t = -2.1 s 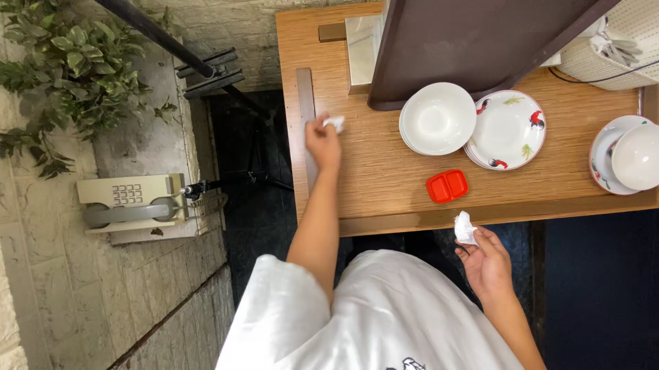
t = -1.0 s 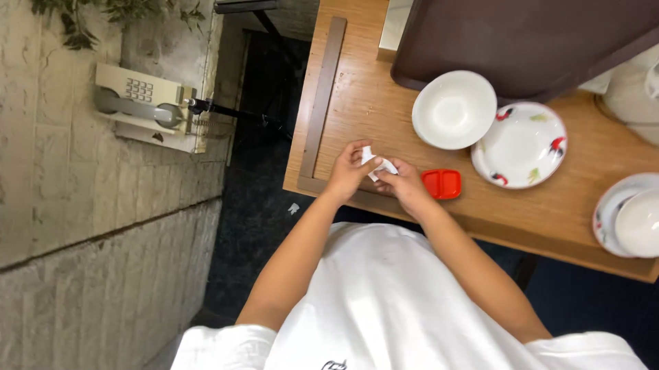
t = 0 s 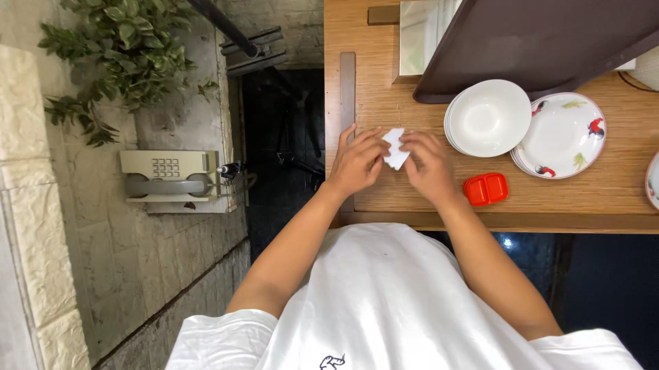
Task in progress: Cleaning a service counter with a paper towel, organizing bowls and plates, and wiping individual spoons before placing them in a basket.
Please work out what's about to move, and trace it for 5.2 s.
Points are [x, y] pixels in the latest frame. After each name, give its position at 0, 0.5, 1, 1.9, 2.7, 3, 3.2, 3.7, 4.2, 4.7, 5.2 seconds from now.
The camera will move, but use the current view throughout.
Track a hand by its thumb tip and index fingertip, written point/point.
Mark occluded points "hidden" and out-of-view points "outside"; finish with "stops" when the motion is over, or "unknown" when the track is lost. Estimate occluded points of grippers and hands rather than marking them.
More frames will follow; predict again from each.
small folded white paper towel: [395, 148] [377, 153] [390, 139] [405, 153] stops
larger crumpled white paper towel: hidden hidden outside outside outside outside outside outside outside [494, 177] [416, 183]
left hand: [378, 158]/[385, 157] [383, 190]/[386, 161] [418, 174]/[409, 144] outside [614, 143]/[607, 143] [606, 144]/[597, 141] [612, 143]/[604, 141] [610, 143]/[603, 143] [598, 156]/[600, 141] [491, 183]/[483, 164] [402, 181]/[393, 176]
right hand: [405, 156]/[403, 150] [401, 200]/[397, 176] outside [655, 64]/outside outside outside outside outside outside [506, 167]/[496, 161] [427, 174]/[421, 167]

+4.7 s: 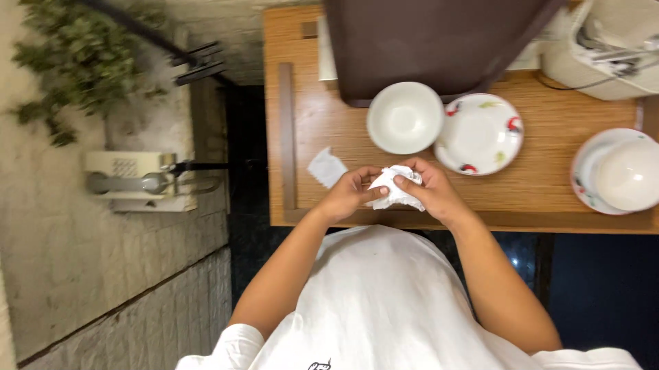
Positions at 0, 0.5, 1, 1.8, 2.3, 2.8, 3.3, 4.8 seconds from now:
larger crumpled white paper towel: [396, 188] [342, 195] [357, 178] [339, 181] [327, 176] [340, 189] [328, 177] [334, 181]
left hand: [388, 193]/[390, 176] [329, 192]/[324, 188] [320, 173]/[320, 155] [327, 177]/[332, 168] [314, 169]/[317, 162] [317, 185]/[310, 163] [319, 180]/[317, 179] [326, 184]/[322, 163]
right hand: [398, 178]/[396, 173] [346, 185]/[345, 180] [371, 179]/[393, 174] [343, 193]/[348, 186] [337, 194]/[340, 178] [351, 182]/[347, 162] [343, 158]/[349, 143] [339, 193]/[346, 170]

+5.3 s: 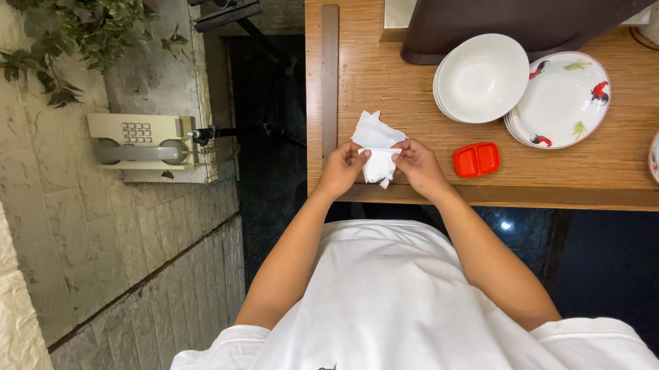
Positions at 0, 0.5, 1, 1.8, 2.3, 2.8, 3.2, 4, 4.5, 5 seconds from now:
larger crumpled white paper towel: [380, 165] [383, 135] [371, 127] [360, 116] [358, 112] [368, 80] [396, 110] [411, 102] [357, 38] [358, 61]
left hand: [372, 156]/[365, 159] [361, 155]/[355, 126] [356, 168]/[342, 144] [351, 177]/[344, 151] [350, 176]/[345, 161] [349, 179]/[346, 166] [350, 178]/[346, 166] [351, 178]/[347, 166] [354, 181]/[349, 168] [357, 181]/[351, 166]
right hand: [393, 155]/[392, 150] [365, 154]/[370, 130] [353, 156]/[364, 121] [352, 146]/[349, 115] [357, 140]/[345, 110] [351, 105]/[360, 74] [371, 131]/[393, 104] [371, 115]/[409, 94] [334, 56]/[348, 33] [343, 90]/[347, 57]

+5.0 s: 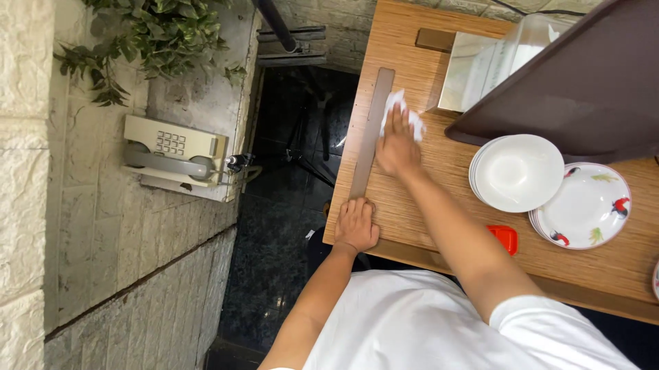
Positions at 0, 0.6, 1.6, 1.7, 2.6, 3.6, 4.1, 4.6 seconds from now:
larger crumpled white paper towel: [402, 115] [393, 174] [384, 214] [383, 211] [387, 242] [399, 223] [560, 261] [563, 238]
red divided sauce dish: [502, 239] [502, 239] [502, 239] [502, 239] [502, 239] [502, 239] [495, 233] [476, 227]
left hand: [375, 225]/[372, 210] [368, 225]/[369, 211] [305, 233]/[312, 220] [312, 231]/[320, 219] [378, 225]/[381, 220] [390, 220]/[398, 207] [465, 245]/[463, 229] [455, 237]/[454, 202]
right hand: [381, 137]/[392, 108] [382, 197]/[385, 166] [379, 222]/[379, 209] [385, 219]/[387, 210] [393, 248]/[401, 230] [405, 227]/[408, 220] [565, 270]/[572, 259] [517, 248]/[552, 236]

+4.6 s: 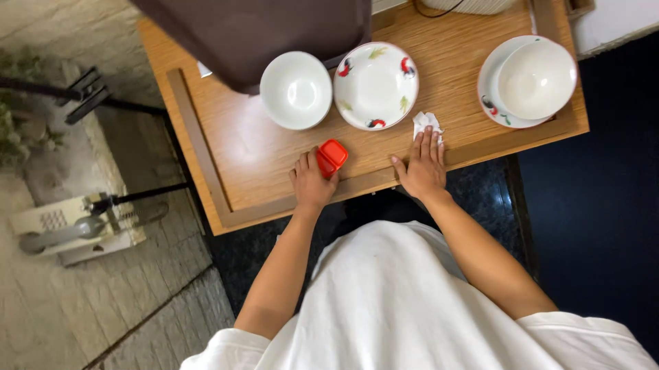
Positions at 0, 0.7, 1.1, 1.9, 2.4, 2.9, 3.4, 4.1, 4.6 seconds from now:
larger crumpled white paper towel: [426, 127] [418, 158] [418, 169] [417, 174] [347, 190] [261, 198] [357, 184] [491, 156] [587, 147]
red divided sauce dish: [331, 157] [310, 166] stops
left hand: [335, 174]/[314, 146] [313, 188]/[294, 179] [364, 230]/[358, 220] [362, 231]/[357, 223] [348, 246]/[341, 239] [328, 267]/[322, 263] [343, 241]/[339, 237] [446, 198]/[444, 189] [505, 195]/[501, 189]
right hand: [393, 156]/[421, 130] [432, 177]/[419, 159] [424, 174]/[418, 160] [417, 182]/[412, 164] [350, 194]/[338, 183] [272, 208]/[256, 196] [373, 197]/[354, 182] [498, 170]/[490, 159] [594, 143]/[603, 139]

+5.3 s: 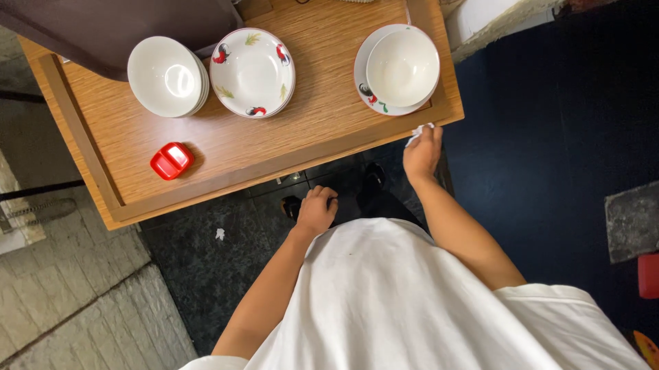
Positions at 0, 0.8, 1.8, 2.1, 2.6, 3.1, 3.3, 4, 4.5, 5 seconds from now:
larger crumpled white paper towel: [420, 133] [341, 179] [434, 151] [457, 125] [445, 136] [373, 149] [333, 166] [268, 192] [220, 216] [166, 220]
left hand: [335, 201]/[336, 196] [302, 200]/[299, 192] [429, 152]/[426, 145] [421, 168]/[414, 158] [378, 186]/[375, 184] [312, 230]/[311, 227] [272, 258]/[273, 255] [214, 245]/[217, 241] [169, 251]/[173, 248] [127, 278]/[133, 272]
right hand: [419, 135]/[424, 122] [348, 176]/[344, 170] [435, 151]/[433, 148] [454, 122]/[461, 115] [438, 134]/[445, 125] [371, 152]/[372, 145] [331, 169]/[331, 160] [263, 186]/[266, 194] [217, 214]/[220, 218] [165, 223]/[167, 221]

